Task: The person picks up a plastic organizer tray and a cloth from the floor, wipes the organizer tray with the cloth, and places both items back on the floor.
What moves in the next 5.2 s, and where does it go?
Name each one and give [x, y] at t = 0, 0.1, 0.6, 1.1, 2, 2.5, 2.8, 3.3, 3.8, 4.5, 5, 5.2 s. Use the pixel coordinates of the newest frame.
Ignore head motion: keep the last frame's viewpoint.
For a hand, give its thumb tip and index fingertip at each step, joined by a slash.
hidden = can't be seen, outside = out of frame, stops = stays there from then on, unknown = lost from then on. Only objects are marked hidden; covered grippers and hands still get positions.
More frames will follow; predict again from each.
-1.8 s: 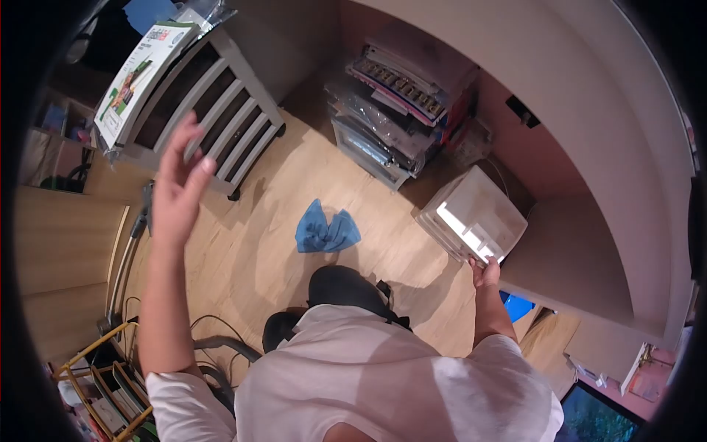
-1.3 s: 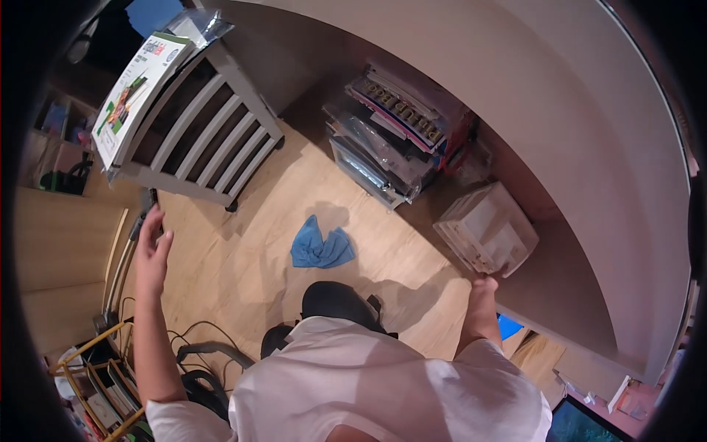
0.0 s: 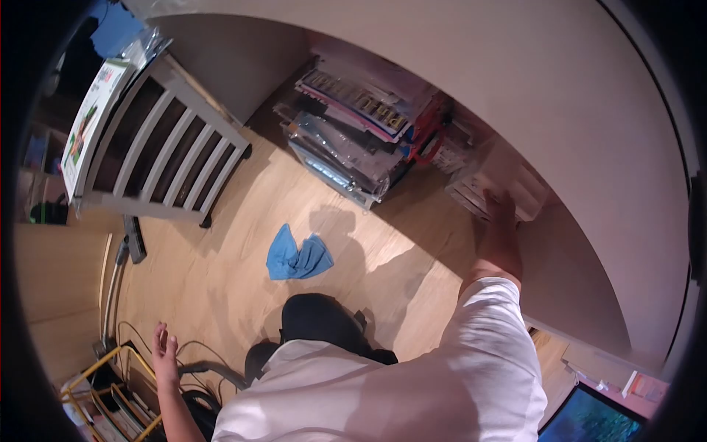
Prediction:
white plastic drawer organizer: [499, 180] [498, 182] [501, 184] [435, 254] [349, 270] [348, 268] [339, 271] stops
left hand: [171, 338]/[163, 325] [172, 339]/[165, 326] [176, 341]/[168, 328] [221, 286]/[215, 262] [309, 315]/[303, 315] stops
right hand: [483, 190]/[504, 192] [482, 189]/[505, 187] [504, 195]/[499, 195] [432, 285]/[429, 279] [392, 293]/[400, 259] [382, 293]/[397, 265] [420, 302]/[427, 301] [427, 322]/[438, 327] [373, 318]/[385, 320] [406, 299]/[400, 278] [388, 304]/[395, 288] [392, 287]/[399, 276]

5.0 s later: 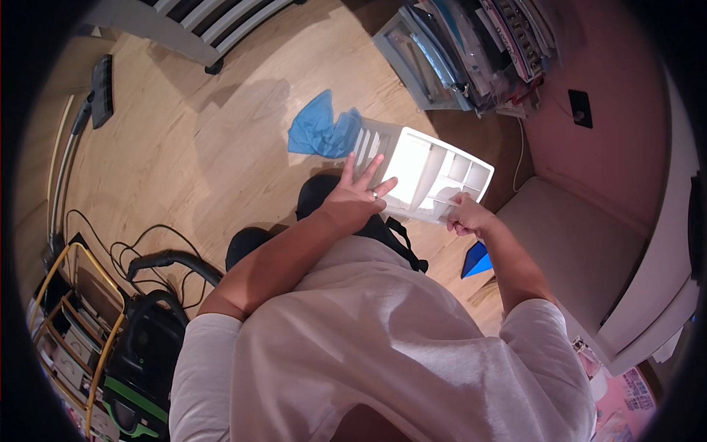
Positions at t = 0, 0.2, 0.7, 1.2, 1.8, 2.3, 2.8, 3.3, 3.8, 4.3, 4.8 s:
white plastic drawer organizer: [430, 173] [430, 174] [431, 171] [429, 170] [432, 168] [432, 167] [433, 166] [433, 163] [430, 164] [419, 160] [419, 161]
left hand: [375, 207]/[367, 210] [373, 206]/[367, 208] [375, 208]/[368, 208] [376, 206]/[371, 208] [378, 212]/[376, 205] [379, 211]/[377, 207] [383, 209]/[381, 203] [378, 207]/[374, 208] [377, 204]/[374, 207] [361, 196]/[357, 195] [363, 198]/[360, 195]
right hand: [448, 218]/[450, 202] [468, 206]/[470, 196] [463, 191]/[467, 191] [461, 186]/[461, 193] [272, 228]/[258, 203] [448, 192]/[446, 179] [424, 202]/[421, 194] [420, 182]/[419, 155] [452, 168]/[452, 154] [440, 200]/[437, 207] [414, 219]/[434, 183]

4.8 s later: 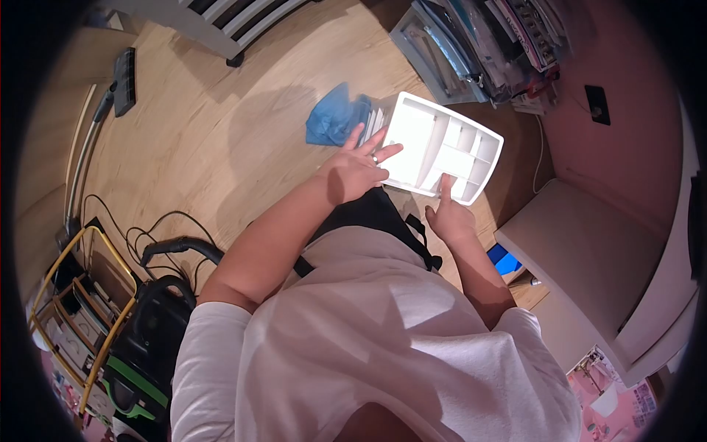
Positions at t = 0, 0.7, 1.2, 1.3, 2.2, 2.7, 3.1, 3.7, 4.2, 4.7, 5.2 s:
left hand: [378, 184]/[375, 180] [380, 180]/[378, 180] [381, 182]/[377, 179] [382, 184]/[377, 181] [381, 182]/[377, 179] [383, 182]/[380, 180] [384, 181]/[380, 180] [383, 182]/[383, 180] [381, 181]/[381, 181] [381, 181]/[382, 180] [267, 213]/[264, 194]
right hand: [430, 210]/[451, 174] [422, 175]/[427, 170] [456, 211]/[461, 207] [450, 219]/[457, 213] [466, 171]/[484, 166] [474, 174]/[485, 172] [465, 199]/[471, 187] [449, 194]/[459, 181] [437, 204]/[439, 192] [452, 186]/[459, 182] [314, 135]/[329, 122]

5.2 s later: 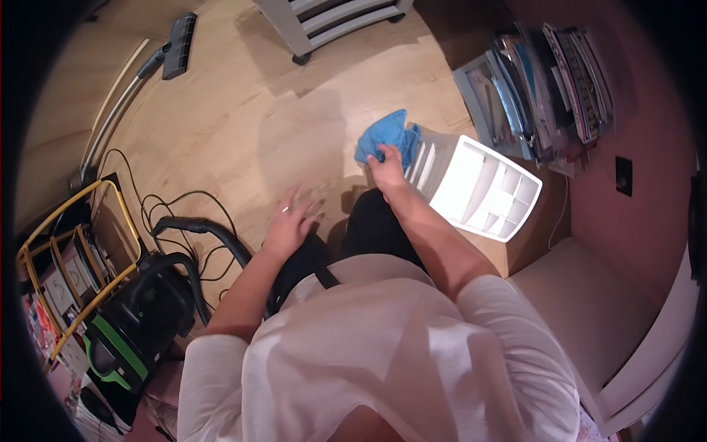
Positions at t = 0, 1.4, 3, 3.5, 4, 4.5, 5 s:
blue cloth: [387, 138] [512, 259] [488, 244] [472, 234] [469, 241] [469, 229] [465, 246]
left hand: [310, 220]/[312, 200] [458, 244]/[472, 230] unknown
right hand: [369, 155]/[385, 145] [525, 272]/[526, 259] [497, 237]/[501, 231] [479, 238]/[477, 230] [491, 232]/[491, 228] [473, 239]/[472, 223] [475, 252]/[471, 244]

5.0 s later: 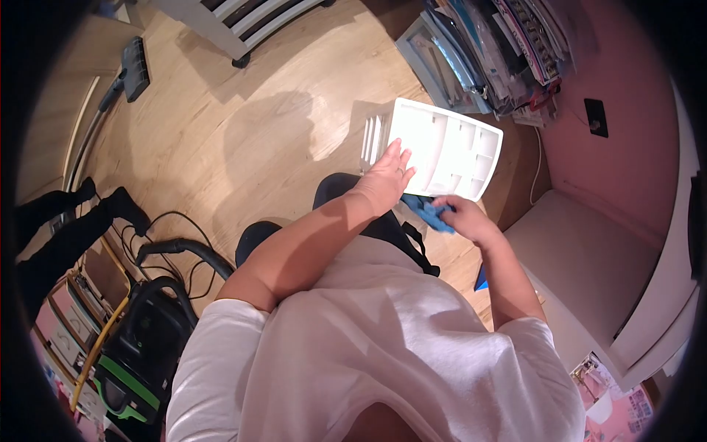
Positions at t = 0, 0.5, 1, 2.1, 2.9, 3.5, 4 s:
white plastic drawer organizer: [437, 148] [438, 147] [438, 147] [391, 122] [278, 112] [282, 110] [284, 111]
blue cloth: [432, 213] [437, 195] [422, 204] [420, 177] [304, 96] [308, 99] [345, 124]
left hand: [398, 184]/[410, 167] [398, 183]/[410, 167] [398, 183]/[411, 166] [341, 118]/[338, 105] [238, 130]/[231, 104] [243, 132]/[243, 104] [245, 132]/[243, 102]
right hand: [444, 217]/[439, 210] [449, 201]/[450, 193] [437, 195]/[435, 188] [440, 150]/[445, 150] [310, 104]/[311, 89] [306, 104]/[307, 91] [347, 115]/[339, 105]

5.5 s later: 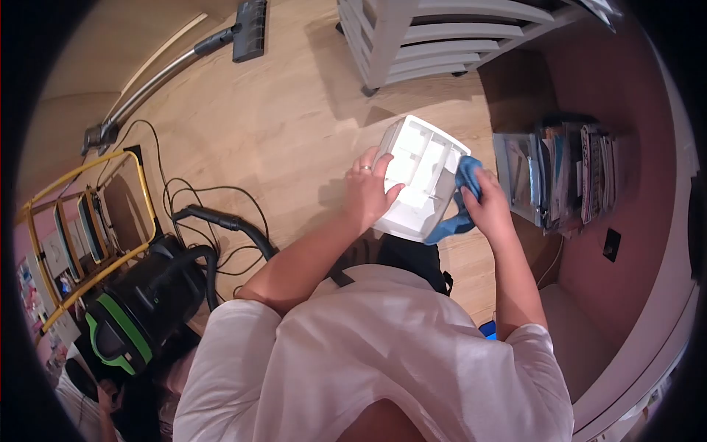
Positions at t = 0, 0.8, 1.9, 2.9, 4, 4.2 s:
blue cloth: [462, 199] [463, 154] [447, 180] [469, 182] [446, 156] [444, 157]
right hand: [464, 190]/[467, 170] [430, 180]/[431, 175] [428, 187]/[426, 180] [449, 207]/[445, 208] [449, 158]/[447, 148] [450, 162]/[454, 153]

